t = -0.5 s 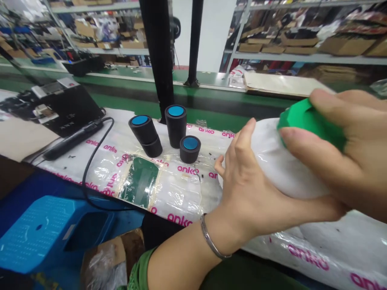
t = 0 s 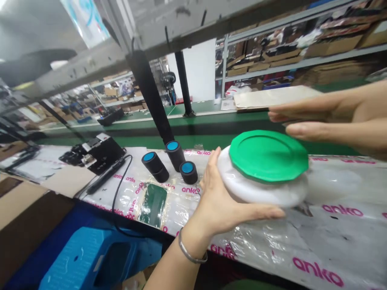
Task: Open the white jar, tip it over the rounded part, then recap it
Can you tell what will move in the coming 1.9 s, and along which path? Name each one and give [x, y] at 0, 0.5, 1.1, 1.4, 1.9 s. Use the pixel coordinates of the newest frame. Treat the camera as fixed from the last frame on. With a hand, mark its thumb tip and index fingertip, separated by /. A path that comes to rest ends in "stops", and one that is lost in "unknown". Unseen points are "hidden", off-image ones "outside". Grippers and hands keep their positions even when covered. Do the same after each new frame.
white plastic jar: [257, 185] [287, 187] [294, 185] [292, 183] [291, 181]
green jar lid: [268, 155] [283, 157] [283, 147] [281, 149] [279, 152]
left hand: [282, 211]/[216, 146] [287, 190]/[297, 130] [328, 183]/[267, 125] [338, 182]/[260, 129] [331, 184]/[259, 132]

